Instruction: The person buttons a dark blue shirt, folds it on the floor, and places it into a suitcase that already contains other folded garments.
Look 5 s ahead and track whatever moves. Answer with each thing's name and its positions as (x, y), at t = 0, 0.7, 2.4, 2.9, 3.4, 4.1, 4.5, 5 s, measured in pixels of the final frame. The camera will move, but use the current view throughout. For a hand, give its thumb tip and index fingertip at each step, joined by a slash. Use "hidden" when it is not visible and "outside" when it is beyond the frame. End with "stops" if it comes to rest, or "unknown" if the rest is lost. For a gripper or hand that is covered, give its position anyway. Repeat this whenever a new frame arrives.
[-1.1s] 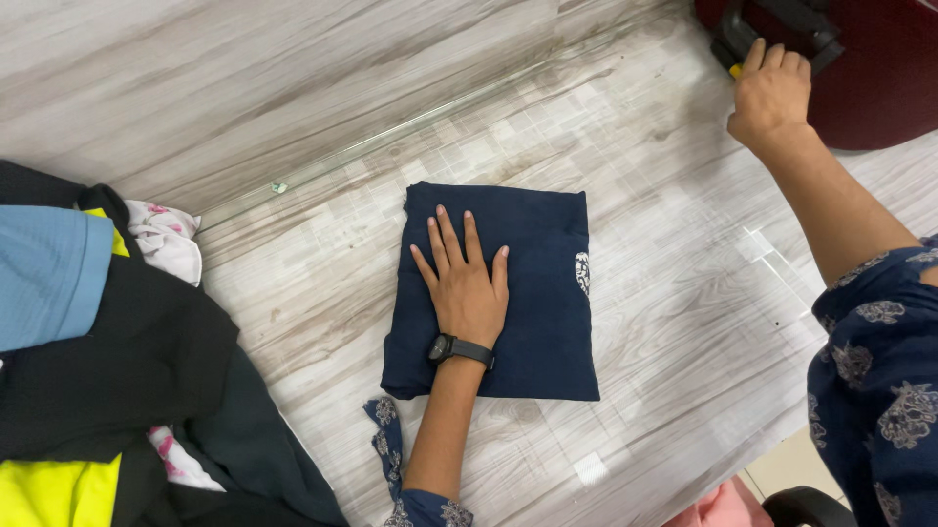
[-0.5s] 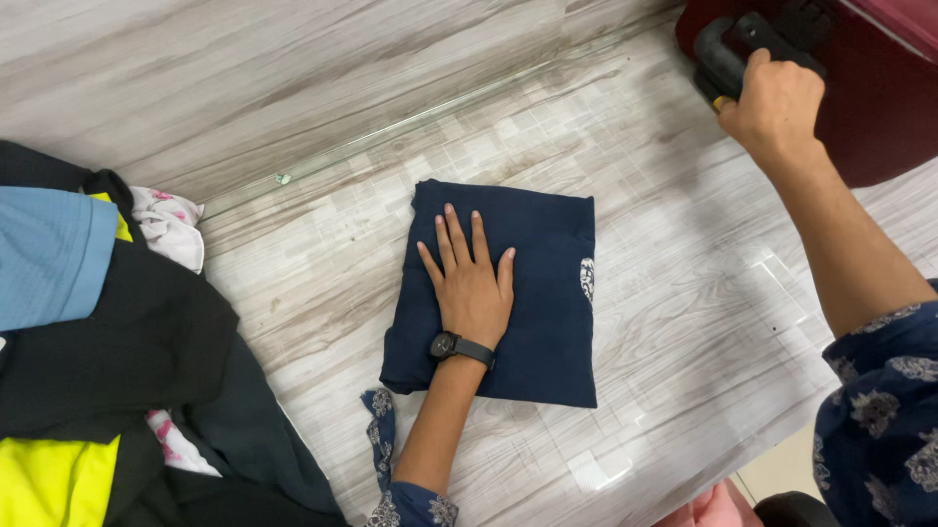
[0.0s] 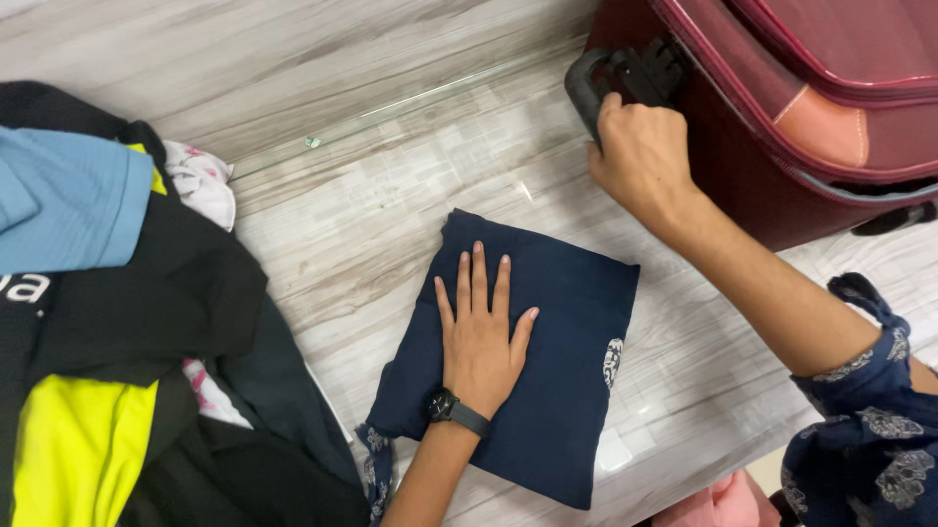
dark blue shirt with floral trim: (510, 356) (490, 364) (489, 361) (489, 361) (474, 354) (412, 349) (435, 182) (811, 59)
maroon suitcase: (784, 102) (688, 141) (697, 150) hidden hidden (817, 117) stops
left hand: (535, 307)/(504, 255) (516, 314)/(484, 264) (518, 326)/(484, 272) (539, 381)/(496, 303) (489, 455)/(523, 393) (313, 374)/(311, 329) (144, 107)/(284, 48) outside
right hand: (597, 143)/(617, 126) (524, 259)/(525, 184) outside unknown

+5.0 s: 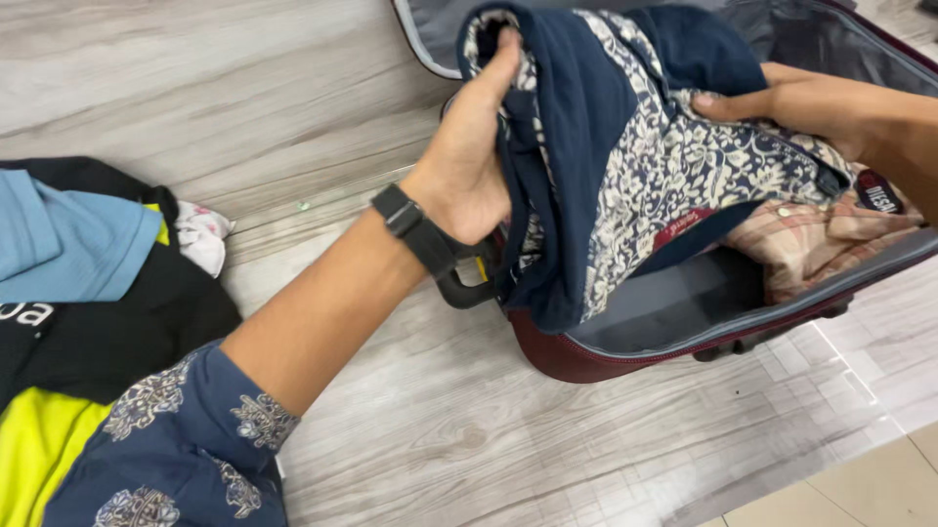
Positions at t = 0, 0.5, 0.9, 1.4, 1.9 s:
dark blue shirt with floral trim: (638, 154) (636, 267) (663, 263) (651, 262) (641, 238)
maroon suitcase: (703, 205) (703, 205) (703, 205) (703, 205) (670, 181)
left hand: (505, 28)/(590, 64) (568, 176)/(566, 131) (599, 293)/(611, 238) (584, 318)/(583, 323) (524, 311)/(494, 242)
right hand: (698, 112)/(706, 102) (706, 276)/(710, 225) (729, 275)/(684, 236) (664, 244)/(651, 191) (514, 329)/(470, 248)

